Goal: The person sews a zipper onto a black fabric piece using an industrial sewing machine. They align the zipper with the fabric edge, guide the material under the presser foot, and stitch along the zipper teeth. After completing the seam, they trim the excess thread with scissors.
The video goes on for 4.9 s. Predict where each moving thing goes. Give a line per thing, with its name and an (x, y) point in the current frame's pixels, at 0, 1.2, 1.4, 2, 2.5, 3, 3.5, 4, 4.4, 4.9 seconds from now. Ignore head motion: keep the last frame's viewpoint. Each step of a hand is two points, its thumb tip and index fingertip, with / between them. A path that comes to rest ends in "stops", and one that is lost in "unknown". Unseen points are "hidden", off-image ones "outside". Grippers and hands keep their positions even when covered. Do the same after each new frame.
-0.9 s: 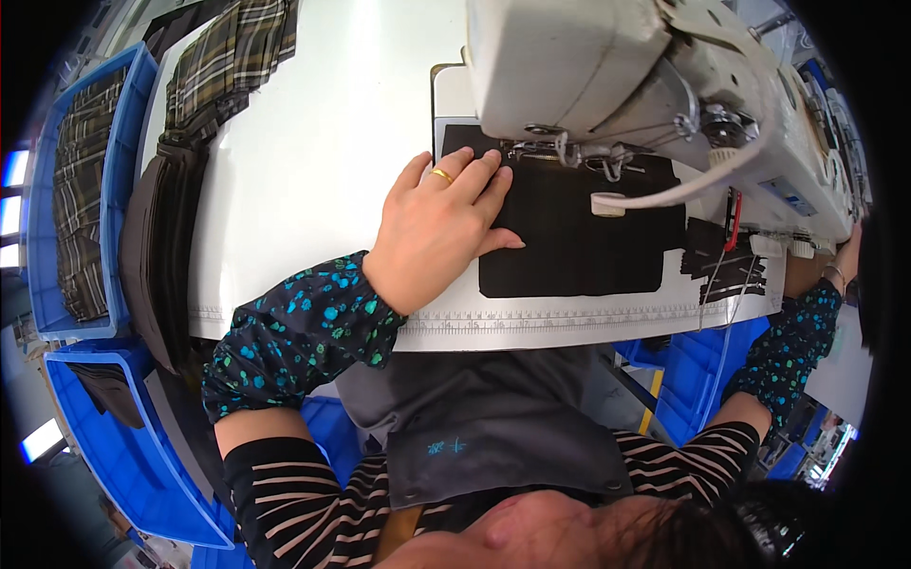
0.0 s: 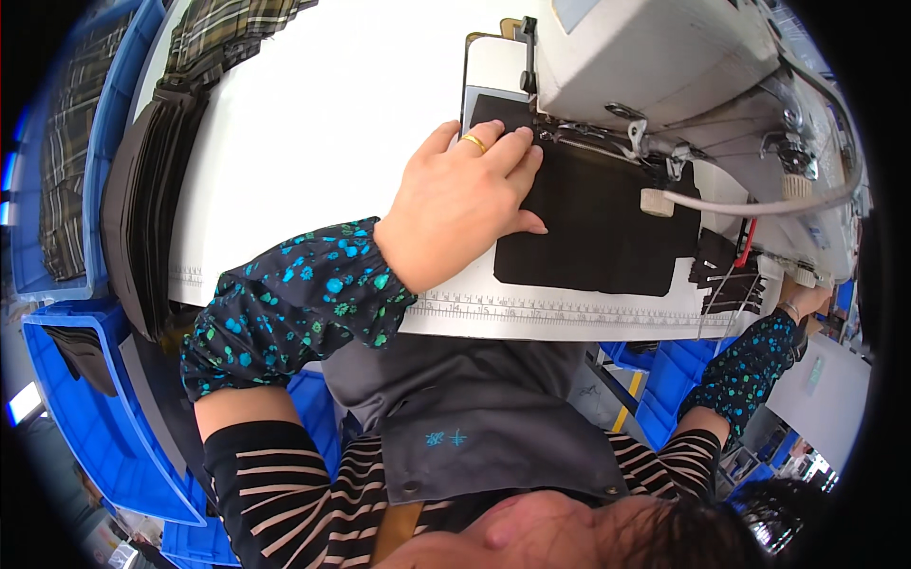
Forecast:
black fabric panel with zipper: (591, 211) (575, 205) (573, 207) (570, 202) (570, 209) (575, 209) (593, 215) (590, 207) (578, 196) (558, 175)
left hand: (529, 222)/(532, 151) (512, 209)/(517, 140) (512, 210)/(519, 139) (514, 205)/(521, 137) (501, 203)/(506, 144) (494, 204)/(504, 135) (503, 209)/(510, 138) (507, 208)/(507, 143) (507, 202)/(505, 141) (489, 230)/(506, 170)
right hand: (820, 265)/(820, 254) (598, 205)/(599, 180) (566, 181)/(563, 148) (567, 179)/(563, 149) (555, 177)/(551, 132) (556, 166)/(551, 128) (630, 120)/(636, 105) (611, 138)/(635, 136) (640, 218)/(662, 235) (825, 244)/(829, 239)

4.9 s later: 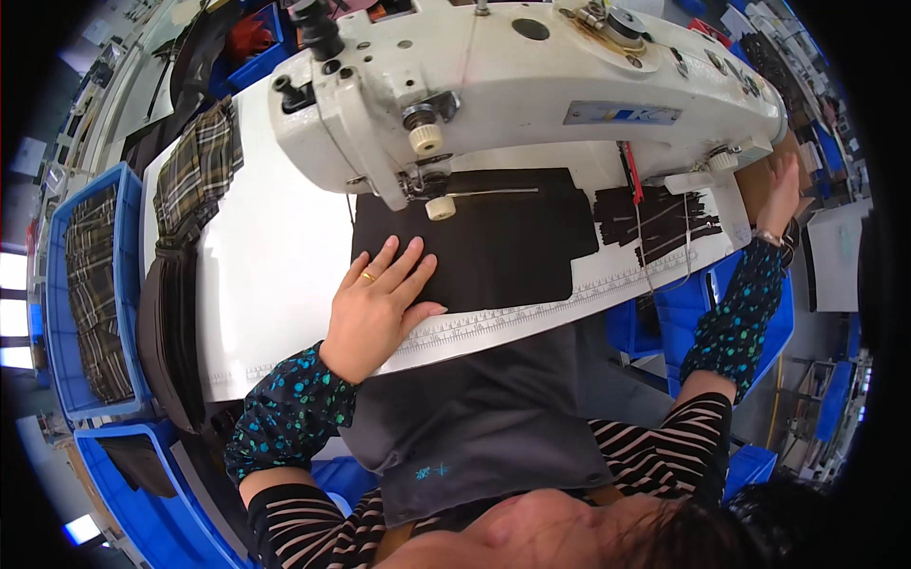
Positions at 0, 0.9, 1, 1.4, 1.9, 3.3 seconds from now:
black fabric panel with zipper: (477, 242) (469, 324) (467, 324) (470, 325) (472, 350) (462, 344)
red-handled thread snips: (631, 174) (631, 174) (631, 174) (620, 159) (507, 259) (512, 210)
left hand: (434, 309)/(430, 256) (438, 401)/(434, 365) (439, 399)/(433, 363) (424, 305)/(379, 256) (422, 322)/(416, 316) (398, 320)/(396, 317)

